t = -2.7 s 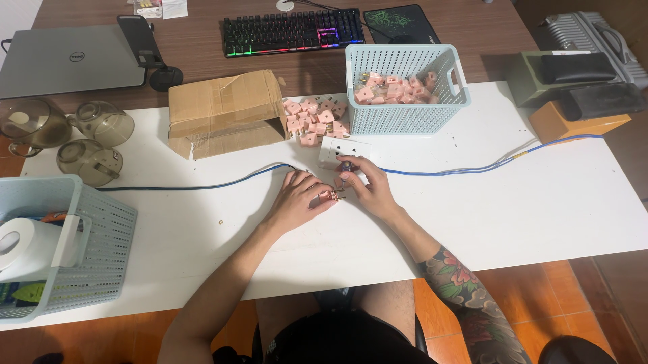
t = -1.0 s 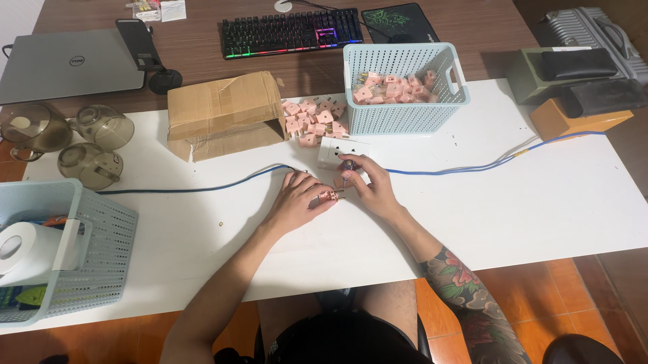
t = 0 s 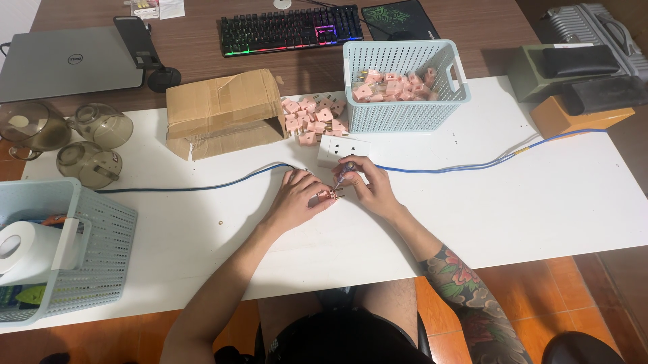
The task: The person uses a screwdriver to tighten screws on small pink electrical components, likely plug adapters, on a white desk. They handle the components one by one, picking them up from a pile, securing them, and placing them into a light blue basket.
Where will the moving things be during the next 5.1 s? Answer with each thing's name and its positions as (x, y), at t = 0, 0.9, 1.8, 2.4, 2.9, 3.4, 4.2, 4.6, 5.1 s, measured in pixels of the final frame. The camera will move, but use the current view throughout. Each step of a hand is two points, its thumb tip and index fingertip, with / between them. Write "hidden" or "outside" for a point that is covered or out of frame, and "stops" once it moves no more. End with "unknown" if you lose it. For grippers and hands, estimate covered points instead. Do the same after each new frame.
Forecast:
right hand: (342, 176)/(338, 162) (341, 176)/(338, 162) (339, 178)/(338, 164) (343, 180)/(334, 163) (339, 186)/(332, 170) (334, 186)/(334, 169) (343, 178)/(329, 167) (342, 175)/(331, 166) (336, 179)/(330, 172)

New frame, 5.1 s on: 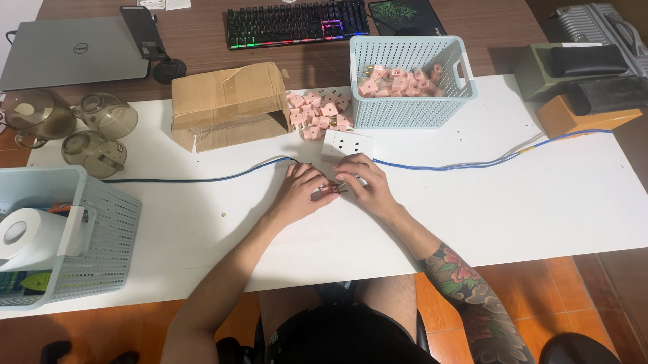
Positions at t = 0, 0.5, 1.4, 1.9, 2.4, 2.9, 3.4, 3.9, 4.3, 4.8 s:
clear-handled screwdriver: (341, 179) (347, 172) (342, 176) (340, 174) (364, 167) (365, 180) (358, 183) (351, 189) stops
pink plug cover: hidden hidden hidden hidden (344, 176) (344, 177) (335, 183) stops
right hand: (340, 174)/(334, 166) (341, 174)/(342, 155) (345, 175)/(333, 163) (341, 174)/(339, 161) (352, 170)/(352, 161) (350, 182)/(347, 171) (336, 191)/(338, 176) (336, 198)/(336, 182) (336, 199)/(337, 182) (331, 196)/(334, 180)

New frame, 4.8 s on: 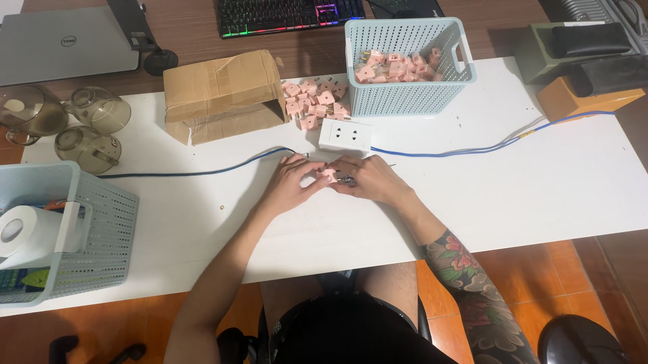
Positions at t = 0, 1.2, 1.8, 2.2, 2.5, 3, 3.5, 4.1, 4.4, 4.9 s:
clear-handled screwdriver: (348, 180) (342, 180) (331, 175) (332, 174) (334, 174) (336, 171) (343, 164) (349, 160) stops
pink plug body with metal prongs: (329, 177) (292, 138) (298, 140) (301, 143) (303, 144) (303, 145) (322, 163) stops
pink plug cover: (329, 174) (291, 139) (297, 141) (301, 144) (302, 145) (302, 146) (322, 163) stops
left hand: (330, 183)/(326, 168) (289, 144)/(285, 127) (295, 146)/(292, 130) (301, 149)/(297, 132) (301, 150)/(298, 133) (301, 150)/(299, 134) (320, 167)/(321, 150) stops
right hand: (330, 186)/(332, 169) (326, 171)/(321, 164) (319, 170)/(320, 166) (324, 175)/(327, 172) (324, 173)/(325, 171) (330, 174)/(333, 173) (331, 164)/(334, 161) (328, 164)/(332, 153) (324, 168)/(327, 155) (325, 159)/(327, 146)

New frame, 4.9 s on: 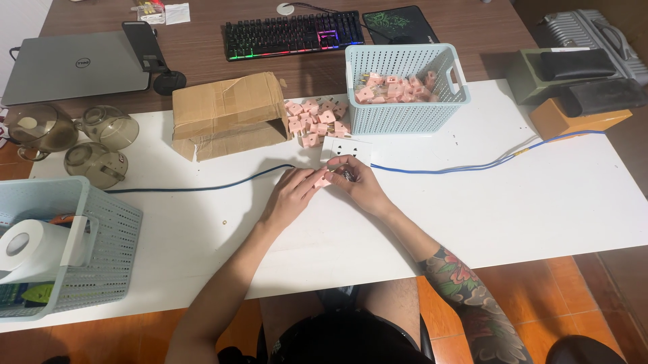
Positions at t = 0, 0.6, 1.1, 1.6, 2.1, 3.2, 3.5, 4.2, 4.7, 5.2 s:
clear-handled screwdriver: (347, 174) (348, 167) (322, 184) (320, 183) (332, 179) (338, 175) (338, 174) (339, 173) (341, 172) (342, 168)
pink plug body with metal prongs: (323, 180) (324, 173) (274, 147) (276, 144) (301, 154) (317, 160) stops
pink plug cover: (323, 180) (324, 173) (273, 147) (275, 144) (301, 154) (316, 161) stops
left hand: (319, 184)/(325, 169) (322, 179)/(324, 169) (275, 155)/(269, 144) (277, 151)/(270, 142) (300, 161)/(297, 150) (313, 169)/(318, 160) stops
right hand: (325, 176)/(327, 163) (326, 165)/(326, 154) (315, 180)/(311, 169) (309, 176)/(308, 171) (313, 178)/(315, 174) (318, 169)/(322, 167) (319, 169)/(323, 166) (320, 170)/(323, 167) (321, 168)/(322, 166) (320, 168)/(326, 162)

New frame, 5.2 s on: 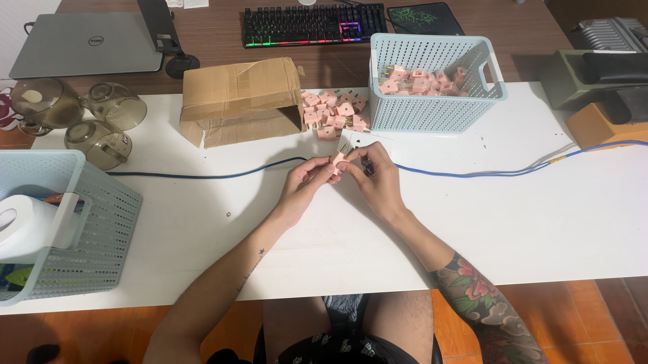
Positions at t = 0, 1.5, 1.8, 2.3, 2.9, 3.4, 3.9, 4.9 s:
clear-handled screwdriver: (366, 166) (382, 99) (377, 126) (376, 145) (362, 149) (353, 158) (353, 161) (347, 156)
pink plug body with metal prongs: (339, 160) (329, 144) (331, 150) (329, 148) (322, 143) (316, 137) (319, 139) (319, 142)
pink plug cover: (338, 160) (329, 144) (331, 150) (329, 148) (322, 144) (316, 138) (319, 140) (319, 143)
left hand: (333, 167)/(339, 161) (324, 152)/(329, 150) (327, 154)/(332, 152) (325, 155)/(326, 149) (318, 152)/(319, 143) (314, 148)/(313, 139) (317, 150)/(313, 140) (318, 154)/(314, 143)
right hand: (341, 164)/(348, 158) (364, 101)/(364, 62) (374, 131)/(369, 115) (383, 145)/(389, 144) (367, 154)/(371, 143) (358, 166)/(360, 157) (354, 168)/(352, 162) (356, 166)/(359, 160)

